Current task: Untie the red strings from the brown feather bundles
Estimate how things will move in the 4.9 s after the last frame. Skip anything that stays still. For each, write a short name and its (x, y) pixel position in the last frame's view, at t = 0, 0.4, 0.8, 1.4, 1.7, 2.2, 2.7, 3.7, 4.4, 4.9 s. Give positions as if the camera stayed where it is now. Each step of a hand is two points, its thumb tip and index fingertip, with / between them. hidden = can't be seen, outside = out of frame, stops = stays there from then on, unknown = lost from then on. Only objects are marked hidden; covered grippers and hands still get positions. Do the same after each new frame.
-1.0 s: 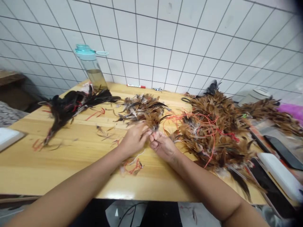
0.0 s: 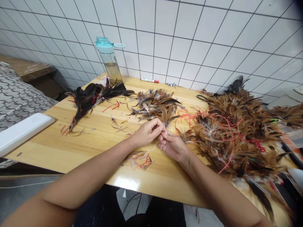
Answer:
small brown feather bundle: (166, 119) (165, 120) (164, 120) (163, 121) (162, 123) (162, 124) (163, 126) (162, 119) (162, 118) (164, 115)
left hand: (162, 128)/(162, 130) (161, 133)/(164, 131) (158, 133)/(164, 132) (159, 136)/(163, 134) (158, 138)/(162, 138) (157, 137)/(162, 137) (158, 139)/(161, 138) (163, 131)/(162, 131) (163, 133)/(162, 133) (162, 129)/(165, 129)
right hand: (160, 133)/(163, 134) (159, 135)/(160, 134) (159, 136)/(162, 137) (162, 136)/(163, 142) (160, 140)/(158, 143) (157, 145)/(155, 142) (159, 143)/(156, 149) (160, 132)/(159, 138) (162, 129)/(160, 134) (162, 128)/(164, 139)

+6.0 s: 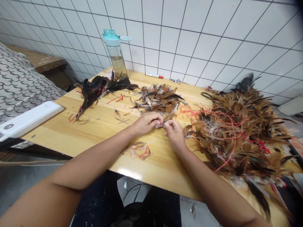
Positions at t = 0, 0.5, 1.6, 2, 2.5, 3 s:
left hand: (160, 121)/(162, 124) (161, 123)/(162, 125) (159, 127)/(158, 130) (157, 126)/(157, 128) stops
right hand: (163, 123)/(164, 125) (161, 125)/(162, 125) (165, 126)/(169, 127) (166, 127)/(168, 129) (161, 131)/(162, 130) (165, 129)/(167, 135)

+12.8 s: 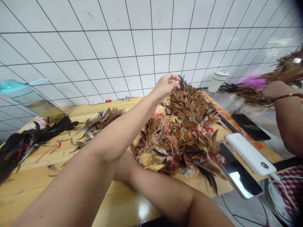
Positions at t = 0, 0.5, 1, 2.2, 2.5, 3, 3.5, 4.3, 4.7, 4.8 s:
long red string: (162, 121) (138, 104) (100, 129) (71, 154) (70, 154) (71, 163) (40, 192) outside (15, 180) outside
left hand: (178, 83)/(180, 80) (97, 12)/(89, 1) (42, 94)/(32, 93) outside outside outside unknown

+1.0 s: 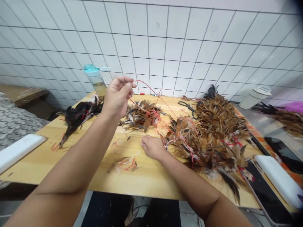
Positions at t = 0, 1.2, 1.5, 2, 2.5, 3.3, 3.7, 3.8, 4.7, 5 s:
long red string: (155, 115) (135, 127) (139, 125) (145, 131) (146, 140) (116, 156) (126, 130) (124, 121) (155, 123) (153, 122)
left hand: (134, 81)/(130, 79) (87, 107)/(80, 104) (27, 90)/(3, 86) (19, 99)/(0, 97) outside (72, 128)/(76, 129) outside/(1, 121) outside (23, 109)/(21, 95) (104, 132)/(112, 106)
right hand: (142, 144)/(144, 144) (146, 127)/(148, 135) (202, 111)/(203, 121) unknown

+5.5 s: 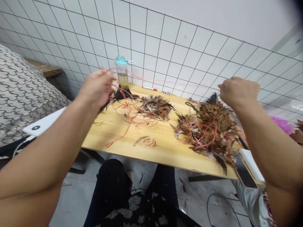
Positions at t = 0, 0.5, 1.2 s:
long red string: (156, 107) (127, 117) (129, 120)
left hand: (118, 77)/(112, 77) (88, 83)/(84, 82) (185, 112)/(184, 109)

